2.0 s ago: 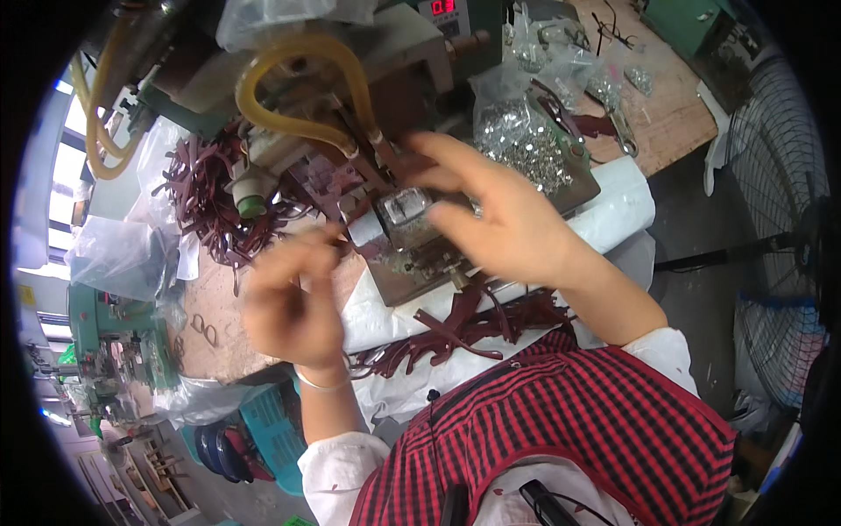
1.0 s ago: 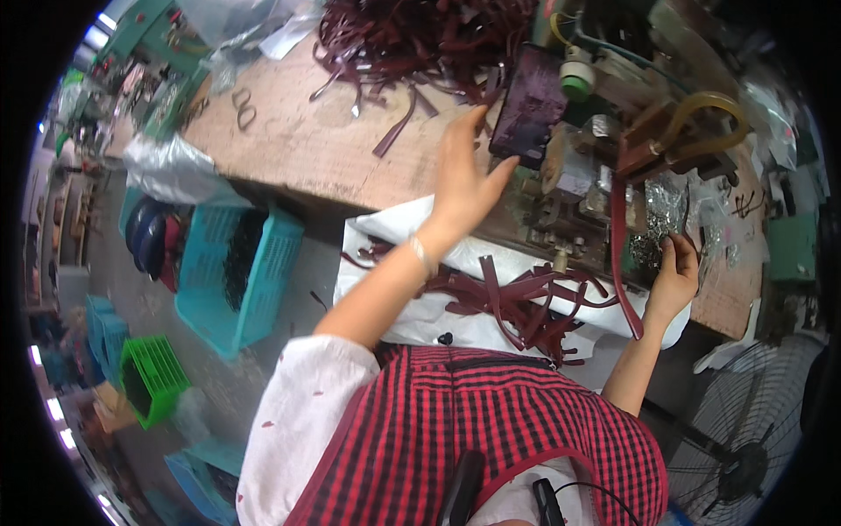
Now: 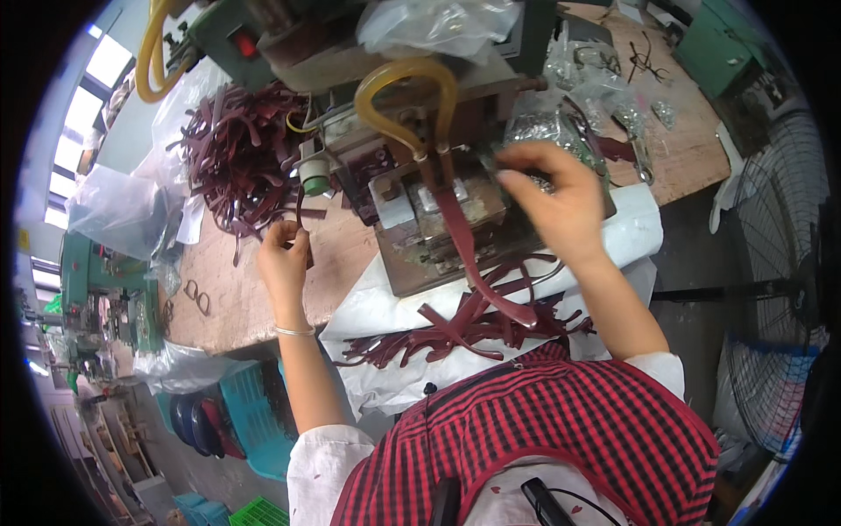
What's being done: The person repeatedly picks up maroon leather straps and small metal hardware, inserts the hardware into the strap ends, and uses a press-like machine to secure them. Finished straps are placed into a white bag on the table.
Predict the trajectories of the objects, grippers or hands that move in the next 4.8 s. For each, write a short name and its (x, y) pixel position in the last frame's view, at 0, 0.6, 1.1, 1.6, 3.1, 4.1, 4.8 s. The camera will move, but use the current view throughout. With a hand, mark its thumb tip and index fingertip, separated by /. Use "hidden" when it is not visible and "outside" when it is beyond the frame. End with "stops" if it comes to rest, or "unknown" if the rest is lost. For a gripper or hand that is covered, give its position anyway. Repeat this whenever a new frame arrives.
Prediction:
maroon strap: (300, 224) (327, 201) (471, 263) (471, 265) (471, 265) hidden hidden
maroon strap: hidden hidden hidden hidden (281, 233) (471, 262) (471, 262)
left hand: (301, 233)/(298, 229) (294, 214)/(307, 206) (480, 259)/(478, 257) (370, 244)/(323, 226) (237, 255)/(254, 244) (341, 306)/(340, 306) (285, 235)/(279, 223)
right hand: (504, 176)/(502, 156) (467, 225)/(458, 162) (557, 157)/(562, 154) (572, 165)/(573, 161) (443, 180)/(451, 138) (602, 167)/(594, 162) (613, 200)/(615, 191)

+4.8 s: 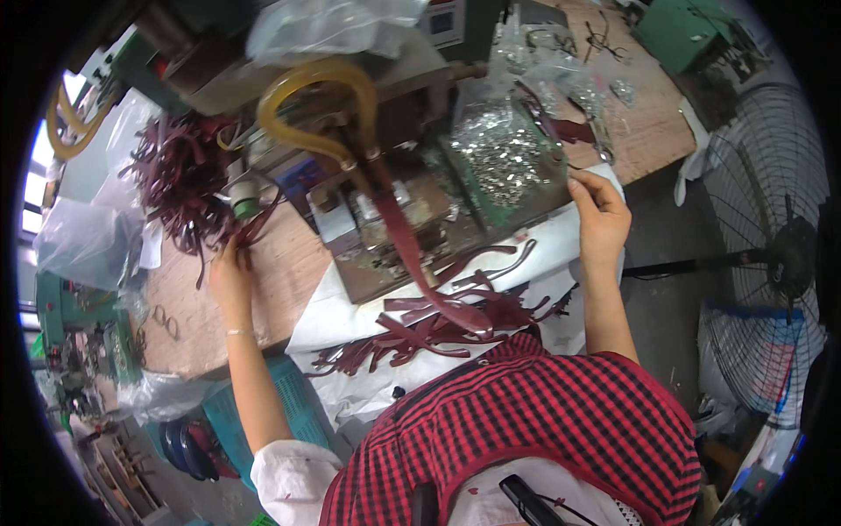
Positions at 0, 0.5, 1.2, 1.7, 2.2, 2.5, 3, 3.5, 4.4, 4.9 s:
maroon strap: (256, 224) (245, 245) (415, 264) (416, 269) (416, 269) (416, 269) (416, 269) hidden hidden hidden
maroon strap: hidden hidden hidden hidden hidden (226, 246) (243, 244) (419, 266) (430, 263) (430, 263)
left hand: (241, 250)/(234, 237) (231, 246)/(232, 234) (415, 252)/(419, 250) (335, 315)/(334, 310) (237, 250)/(233, 248) (225, 248)/(228, 246) (228, 241)/(241, 239) (426, 266)/(423, 263) (274, 182)/(227, 173) (260, 249)/(257, 247)
right hand: (572, 184)/(573, 174) (399, 180)/(408, 144) (496, 167)/(499, 152) (507, 151)/(510, 142) (523, 159)/(523, 151) (542, 186)/(539, 175) (396, 180)/(401, 142) (490, 168)/(489, 147) (505, 148)/(506, 142) (520, 161)/(525, 156)

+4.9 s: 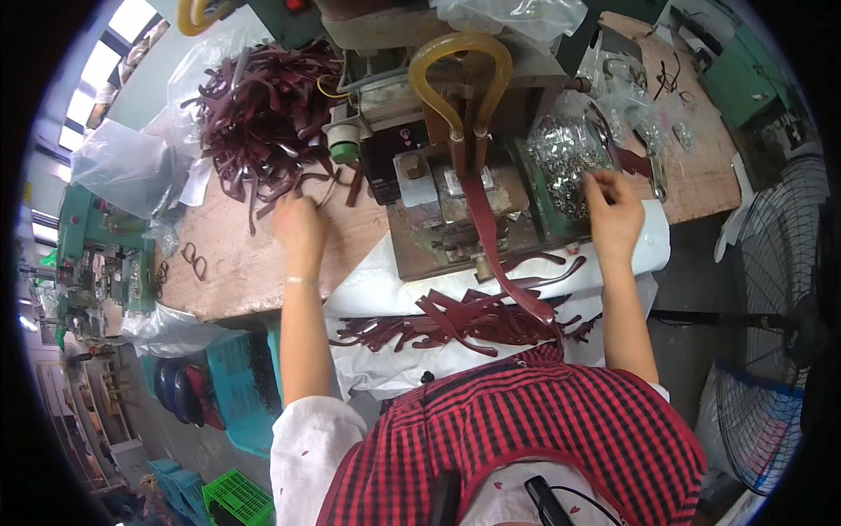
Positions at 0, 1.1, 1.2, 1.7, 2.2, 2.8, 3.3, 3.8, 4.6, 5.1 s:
maroon strap: (292, 188) (504, 241) (500, 245) (491, 255) (491, 255) (491, 255) (491, 255) hidden hidden hidden
maroon strap: hidden hidden hidden (269, 207) (269, 207) (305, 199) (300, 204) (336, 223) (493, 246) (492, 250)
left hand: (313, 209)/(309, 206) (499, 252)/(498, 240) (499, 252)/(498, 241) (464, 262)/(464, 247) (349, 154)/(320, 134) (294, 217)/(291, 207) (293, 199)/(285, 194) (313, 206)/(303, 184) (500, 244)/(507, 236) (382, 207)/(371, 191)
right hand: (586, 179)/(591, 176) (576, 183)/(581, 171) (576, 179)/(580, 168) (569, 179)/(571, 168) (567, 171)/(575, 160) (586, 183)/(589, 172) (468, 165)/(480, 120) (592, 219)/(603, 204) (553, 179)/(558, 170) (580, 167)/(582, 159)

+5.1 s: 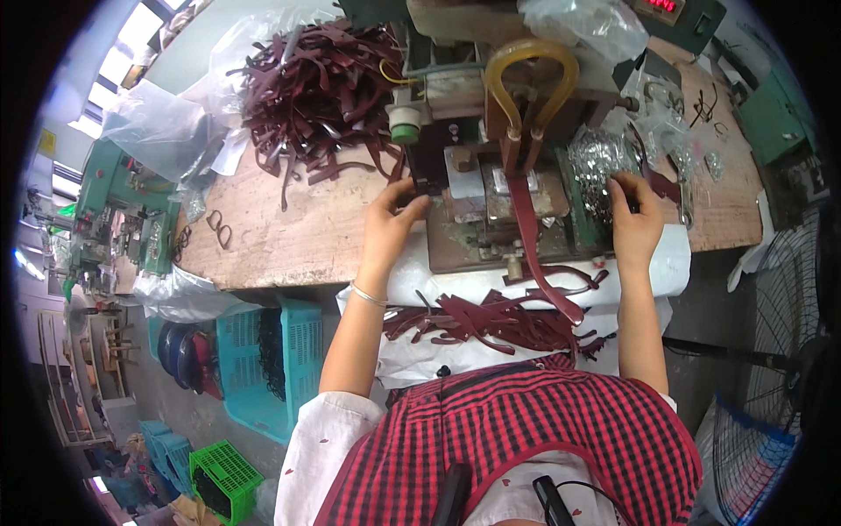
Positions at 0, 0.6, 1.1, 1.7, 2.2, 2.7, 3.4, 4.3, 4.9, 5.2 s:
maroon strap: (339, 168) (327, 177) (358, 188) (478, 226) (526, 250) (530, 253) (530, 253) hidden hidden hidden
maroon strap: hidden hidden hidden hidden hidden hidden (325, 191) (522, 241) (531, 252) (528, 253)
left hand: (418, 198)/(409, 181) (328, 180)/(329, 169) (350, 175)/(352, 182) (478, 222)/(477, 214) (529, 240)/(531, 239) (336, 159)/(330, 149) (324, 175)/(324, 177) (506, 232)/(504, 223) (524, 259)/(522, 250) (352, 183)/(343, 178)
right hand: (613, 183)/(616, 175) (620, 192)/(621, 183) (529, 168)/(538, 140) (581, 200)/(586, 169) (589, 189)/(601, 180) (605, 181)/(608, 175) (626, 222)/(626, 208) (563, 192)/(566, 155) (604, 183)/(613, 177) (607, 178)/(611, 174)

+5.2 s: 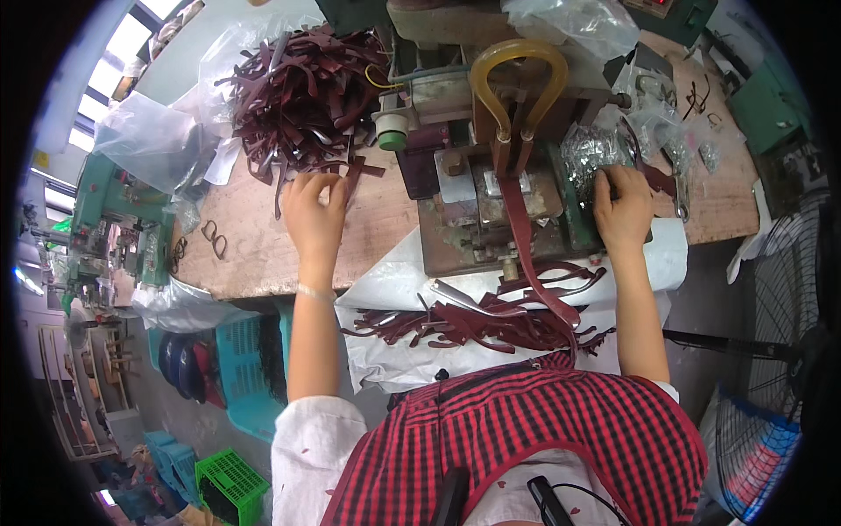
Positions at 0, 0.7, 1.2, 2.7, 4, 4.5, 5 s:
maroon strap: (352, 178) (339, 192) (350, 187) (519, 253) (519, 253) hidden hidden
maroon strap: hidden hidden hidden (337, 171) (357, 106) (524, 250) (528, 251)
left hand: (346, 186)/(336, 182) (330, 195)/(333, 186) (329, 179)/(344, 186) (342, 180)/(329, 179) (360, 128)/(364, 134) (530, 253)/(532, 246) (493, 266)/(492, 252)
right hand: (602, 175)/(606, 172) (629, 215)/(630, 204) (520, 168)/(534, 135) (595, 174)/(598, 166) (517, 170)/(527, 131) (600, 191)/(608, 182) (624, 178)/(624, 172)

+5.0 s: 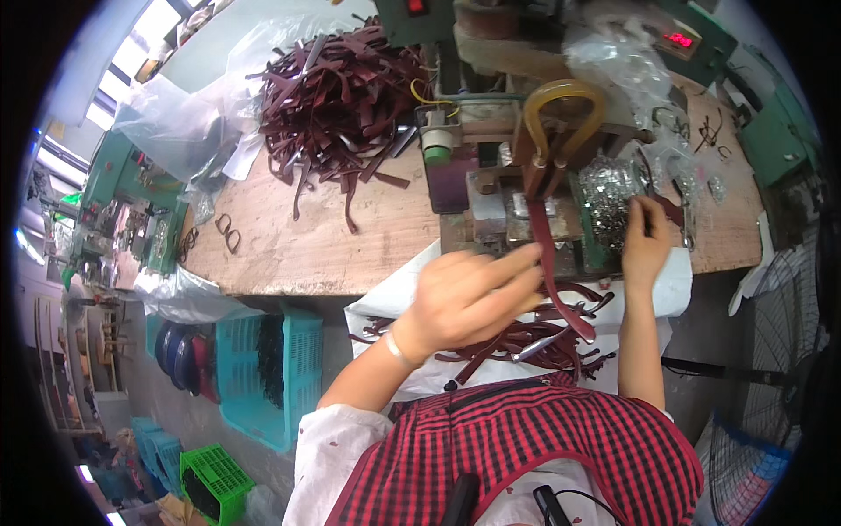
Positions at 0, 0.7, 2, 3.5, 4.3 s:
maroon strap: hidden (299, 172) (507, 270) (520, 279) hidden
maroon strap: hidden hidden hidden (336, 232) (399, 194)
left hand: (509, 285)/(511, 272) (297, 181)/(296, 175) (527, 279)/(532, 265) (341, 229)/(329, 229) (451, 200)/(457, 202)
right hand: (634, 206)/(635, 200) (625, 202)/(627, 193) (571, 217)/(585, 187) (638, 256)/(642, 246) (548, 223)/(553, 175)

